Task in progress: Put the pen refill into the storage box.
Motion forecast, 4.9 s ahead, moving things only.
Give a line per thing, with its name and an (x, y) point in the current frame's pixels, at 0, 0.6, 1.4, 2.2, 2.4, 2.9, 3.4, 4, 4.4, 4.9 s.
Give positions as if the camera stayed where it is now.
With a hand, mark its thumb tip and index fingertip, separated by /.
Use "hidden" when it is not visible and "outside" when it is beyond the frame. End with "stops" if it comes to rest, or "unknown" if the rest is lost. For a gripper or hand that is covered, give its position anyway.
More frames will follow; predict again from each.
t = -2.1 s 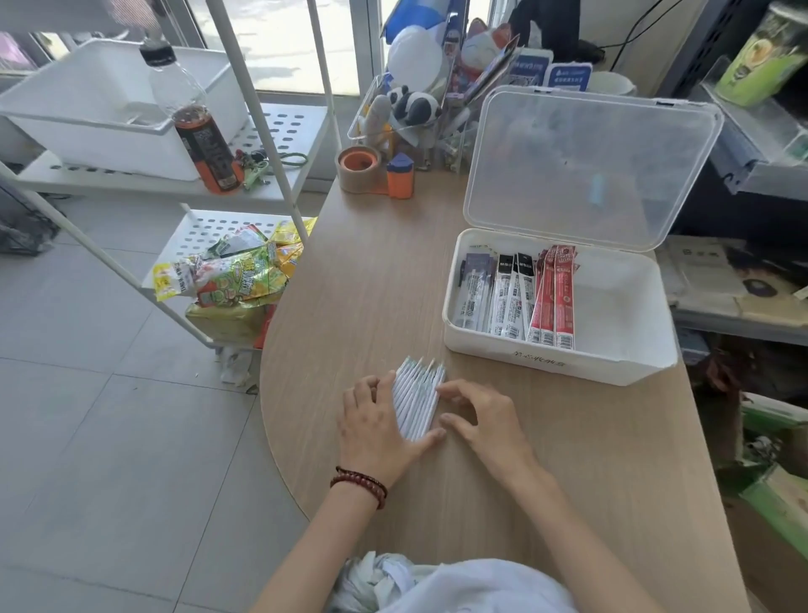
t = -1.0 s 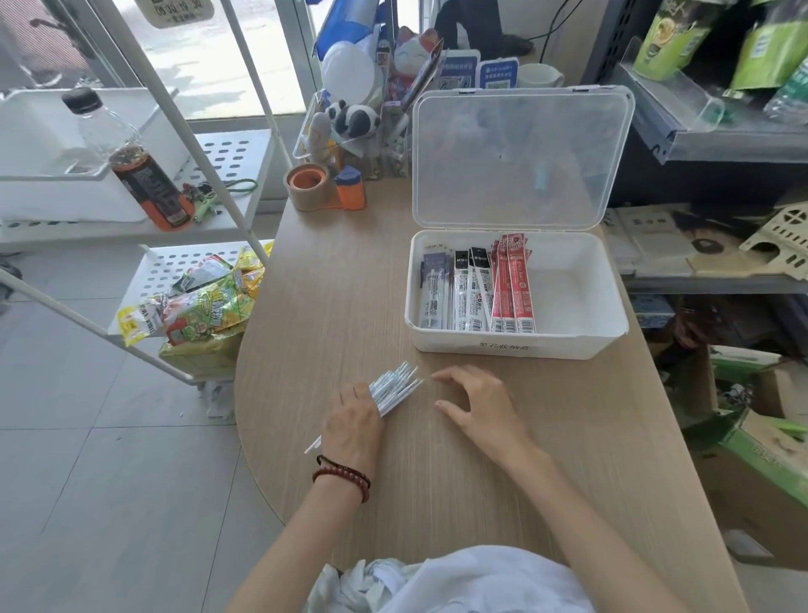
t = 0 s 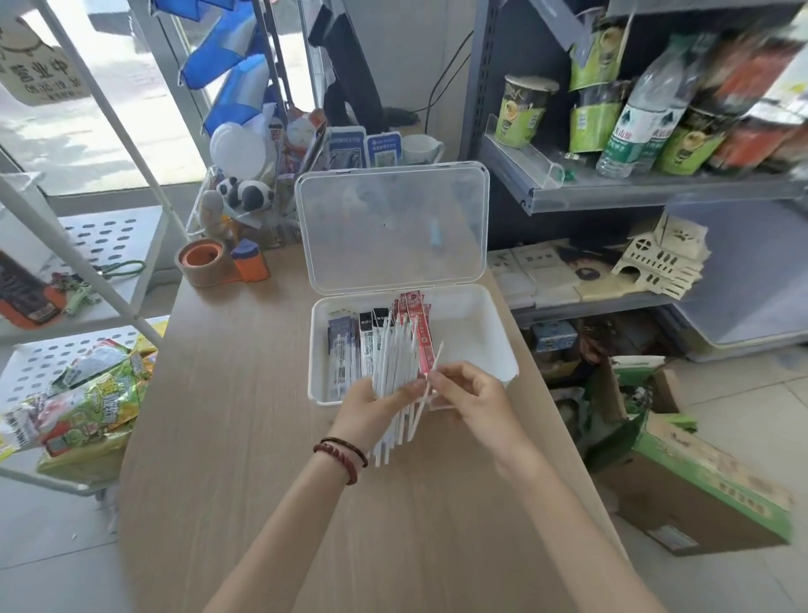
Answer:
bundle of white pen refills: (394, 379) (391, 316) (395, 320) stops
single white pen refill: (427, 389) (445, 346) hidden hidden hidden hidden hidden hidden hidden hidden
single white pen refill: hidden hidden (429, 334) (439, 345) (444, 359) hidden hidden hidden hidden hidden
single white pen refill: hidden hidden hidden hidden hidden (423, 321) (444, 329) (445, 355) hidden hidden
single white pen refill: hidden hidden hidden hidden hidden hidden hidden hidden (419, 330) (437, 323)
left hand: (425, 380)/(424, 382) (419, 304)/(430, 313) (418, 314)/(417, 317) (418, 317)/(411, 320) (416, 317)/(409, 323) (422, 324)/(415, 326) (414, 315)/(415, 318) (418, 319)/(411, 331) stops
right hand: (430, 373)/(429, 374) (441, 336)/(445, 334) (430, 325)/(432, 326) (442, 343)/(442, 338) (446, 355)/(449, 349) (422, 329)/(424, 329) (443, 336)/(442, 337) (453, 356)/(449, 353) (419, 335)/(425, 331) (436, 328)/(439, 319)

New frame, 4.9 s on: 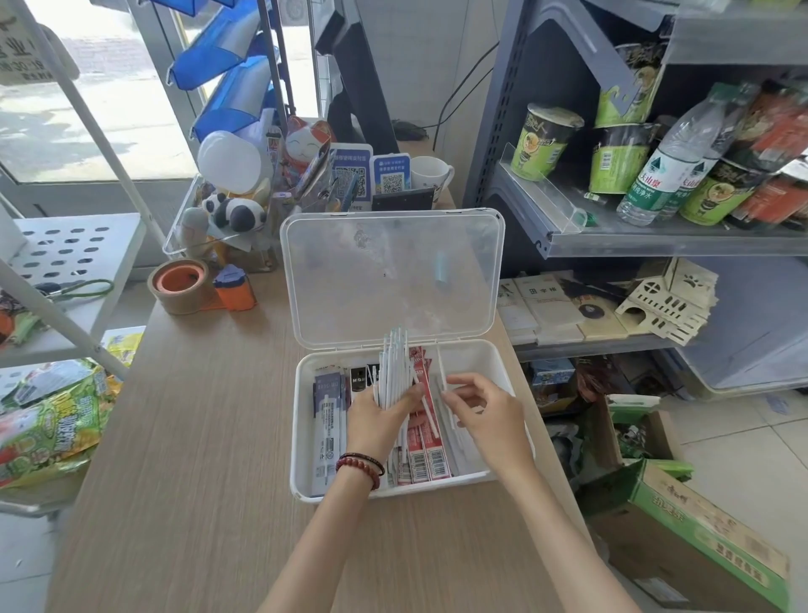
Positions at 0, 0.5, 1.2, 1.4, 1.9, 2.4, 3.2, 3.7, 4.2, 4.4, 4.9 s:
bundle of white pen refills: (394, 386) (396, 383) (399, 385) (389, 382) (392, 382) (392, 381) (394, 384) (384, 379) (378, 381) (361, 379) (355, 389)
red refill packet: (429, 422) (429, 422) (429, 422) (429, 422) (429, 422) (429, 422) (429, 422) (429, 422) (451, 397) (450, 394) (433, 402)
single white pen refill: (444, 386) (449, 414) hidden hidden hidden hidden hidden hidden hidden hidden hidden
single white pen refill: hidden hidden (435, 396) (448, 402) (451, 415) hidden hidden hidden hidden hidden hidden
single white pen refill: hidden hidden hidden hidden hidden (421, 400) (459, 383) (442, 408) hidden hidden hidden
left hand: (424, 389)/(417, 386) (425, 388)/(414, 395) (428, 392)/(422, 389) (419, 386)/(414, 385) (425, 383)/(418, 385) (421, 381)/(423, 383) (420, 376)/(430, 377) (410, 369)/(424, 391) (401, 367)/(417, 387) (387, 363)/(402, 375) (385, 375)/(387, 380)
right hand: (443, 392)/(446, 380) (448, 422)/(454, 420) (435, 401)/(436, 392) (445, 404)/(449, 397) (451, 416)/(449, 414) (424, 407)/(432, 389) (460, 380)/(459, 373) (445, 405)/(447, 398) (462, 406)/(461, 390) (452, 388)/(463, 374) (432, 385)/(431, 382)

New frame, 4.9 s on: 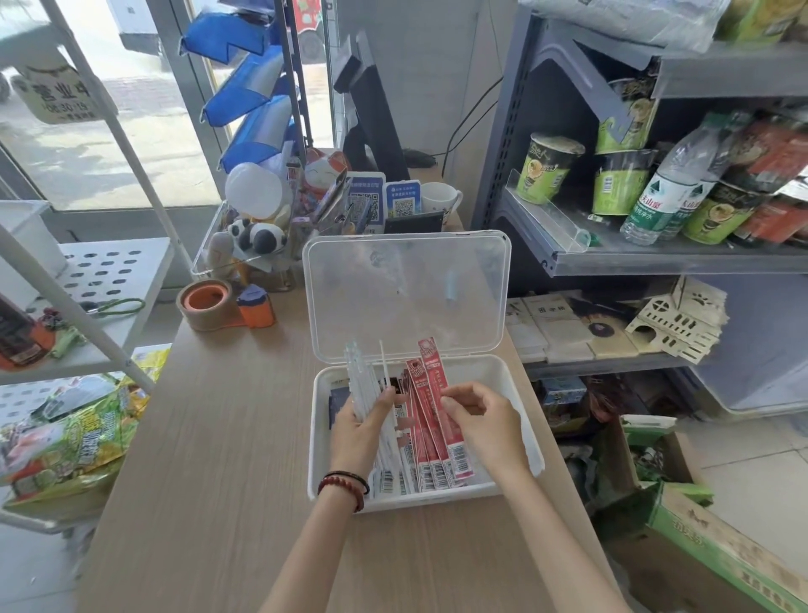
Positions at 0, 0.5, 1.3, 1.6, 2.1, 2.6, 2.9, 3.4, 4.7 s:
bundle of white pen refills: (370, 399) (366, 394) (404, 401) (395, 401) (394, 396) (393, 396) (394, 398) (402, 399) (402, 400)
red refill packet: (444, 406) (430, 423) stops
single white pen refill: hidden hidden (454, 385) (453, 422) hidden hidden hidden hidden hidden
left hand: (398, 386)/(400, 391) (402, 383)/(398, 382) (432, 401)/(435, 406) (426, 393)/(426, 403) (426, 395)/(419, 412) (424, 394)/(422, 405) (425, 395)/(416, 414) (434, 400)/(428, 411) (431, 400)/(433, 395)
right hand: (443, 397)/(443, 394) (424, 414)/(429, 400) (452, 412)/(457, 404) (454, 428)/(456, 420) (445, 405)/(447, 415) (453, 412)/(454, 411) (460, 430)/(459, 431) (429, 420)/(435, 425) (436, 409)/(439, 416)

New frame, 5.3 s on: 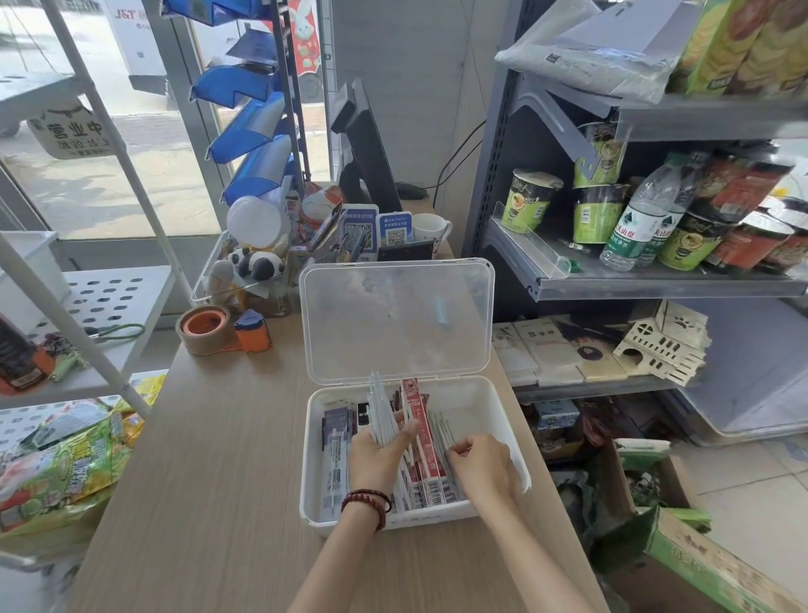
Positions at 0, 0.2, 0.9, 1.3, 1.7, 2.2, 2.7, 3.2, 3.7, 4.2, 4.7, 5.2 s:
single white pen refill: hidden hidden hidden hidden hidden (441, 411) (451, 442) hidden hidden hidden hidden hidden
single white pen refill: hidden hidden hidden hidden hidden hidden hidden (423, 424) (439, 417) (448, 438) hidden hidden
left hand: (419, 422)/(410, 413) (413, 415)/(415, 417) (416, 420)/(418, 422) (416, 417)/(411, 407) (420, 422)/(415, 409) (430, 425)/(428, 417) (422, 418)/(421, 421) (424, 424)/(421, 426) (423, 424)/(421, 423) (419, 422)/(417, 424) (415, 418)/(413, 416) (409, 413)/(409, 418)
right hand: (454, 448)/(449, 454) (451, 448)/(449, 450) (440, 431)/(441, 438) (457, 443)/(456, 445) (422, 427)/(429, 437) (434, 427)/(439, 432) (465, 451)/(457, 446) (422, 429)/(432, 436) (440, 428)/(442, 436) (453, 437)/(454, 443) (428, 438)/(436, 442) (422, 438)/(445, 460)

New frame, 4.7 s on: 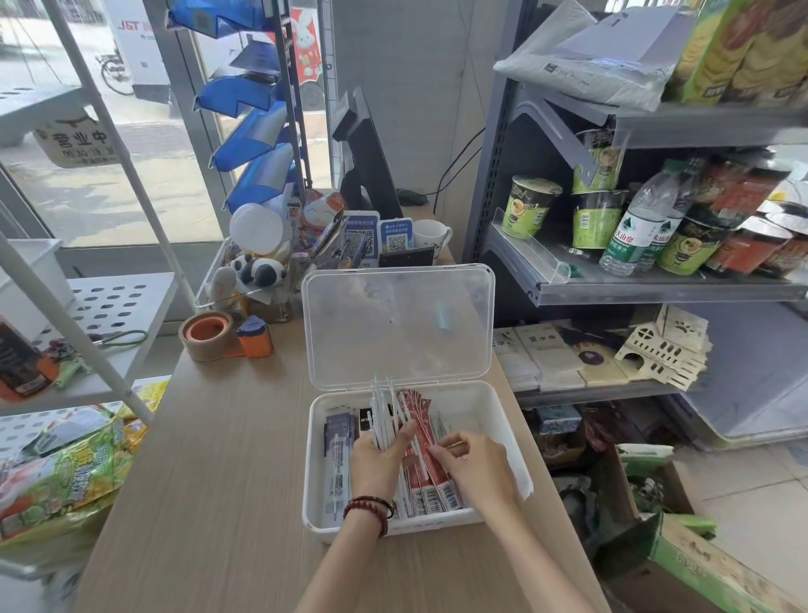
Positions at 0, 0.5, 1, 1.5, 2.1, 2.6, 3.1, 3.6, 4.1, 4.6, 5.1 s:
bundle of white pen refills: (385, 427) (382, 430) (374, 428) (384, 428) (379, 424) (393, 428) (395, 428) (392, 437) (403, 438) (407, 436) (394, 434)
single white pen refill: hidden hidden hidden hidden hidden (417, 426) (450, 417) (461, 441) hidden hidden hidden
single white pen refill: hidden hidden hidden hidden hidden hidden hidden hidden hidden (426, 431) (448, 426)
left hand: (417, 423)/(415, 421) (411, 418)/(411, 423) (402, 416)/(403, 425) (417, 421)/(418, 417) (408, 420)/(410, 415) (428, 429)/(426, 427) (423, 423)/(430, 422) (418, 430)/(421, 429) (429, 442)/(437, 450) (426, 427)/(444, 427) (414, 424)/(424, 418)
right hand: (430, 443)/(438, 447) (423, 443)/(447, 465) (426, 433)/(436, 448) (439, 434)/(440, 440) (463, 456)/(448, 452) (424, 444)/(427, 443) (447, 436)/(448, 435) (466, 457)/(464, 453) (439, 431)/(439, 441) (423, 440)/(430, 451) (449, 433)/(451, 443)

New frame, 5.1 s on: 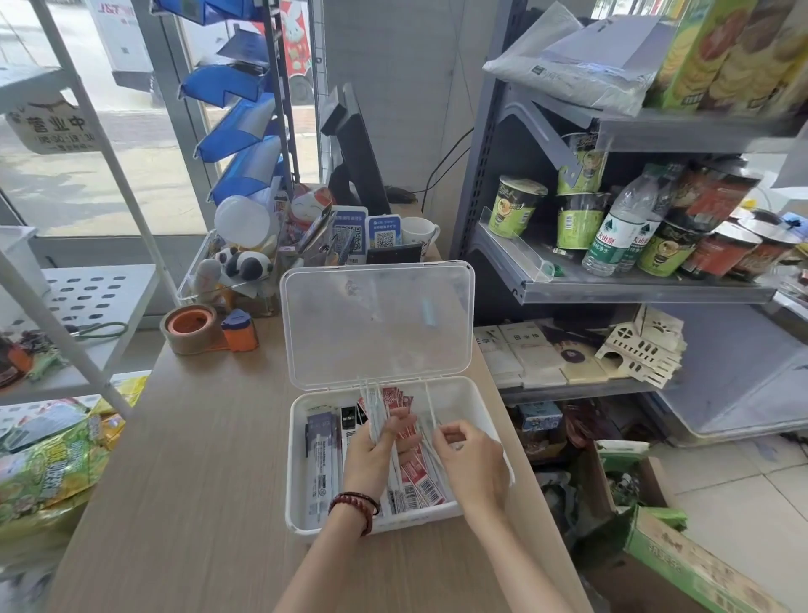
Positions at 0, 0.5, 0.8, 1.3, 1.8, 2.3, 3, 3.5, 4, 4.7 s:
bundle of white pen refills: (380, 427) (371, 427) (372, 425) (375, 424) (368, 424) (375, 424) (366, 423) (372, 418) (387, 424) (400, 431)
single white pen refill: (433, 420) (438, 435) hidden hidden hidden hidden hidden hidden hidden hidden
single white pen refill: hidden hidden hidden (410, 434) (435, 439) hidden hidden hidden hidden hidden
single white pen refill: hidden hidden hidden hidden hidden (405, 427) (437, 441) hidden hidden hidden
left hand: (400, 417)/(410, 412) (398, 410)/(398, 417) (398, 412)/(401, 408) (402, 420)/(405, 416) (394, 415)/(398, 409) (402, 420)/(411, 413) (388, 407)/(398, 430) (361, 402)/(397, 426) (397, 414)/(400, 439) (421, 429)/(422, 446)
right hand: (434, 426)/(436, 436) (436, 433)/(437, 435) (430, 444)/(426, 446) (407, 432)/(414, 439) (441, 443)/(439, 448) (416, 427)/(421, 434) (445, 446)/(441, 448) (443, 443)/(440, 443) (417, 423)/(424, 436) (425, 429)/(428, 439)

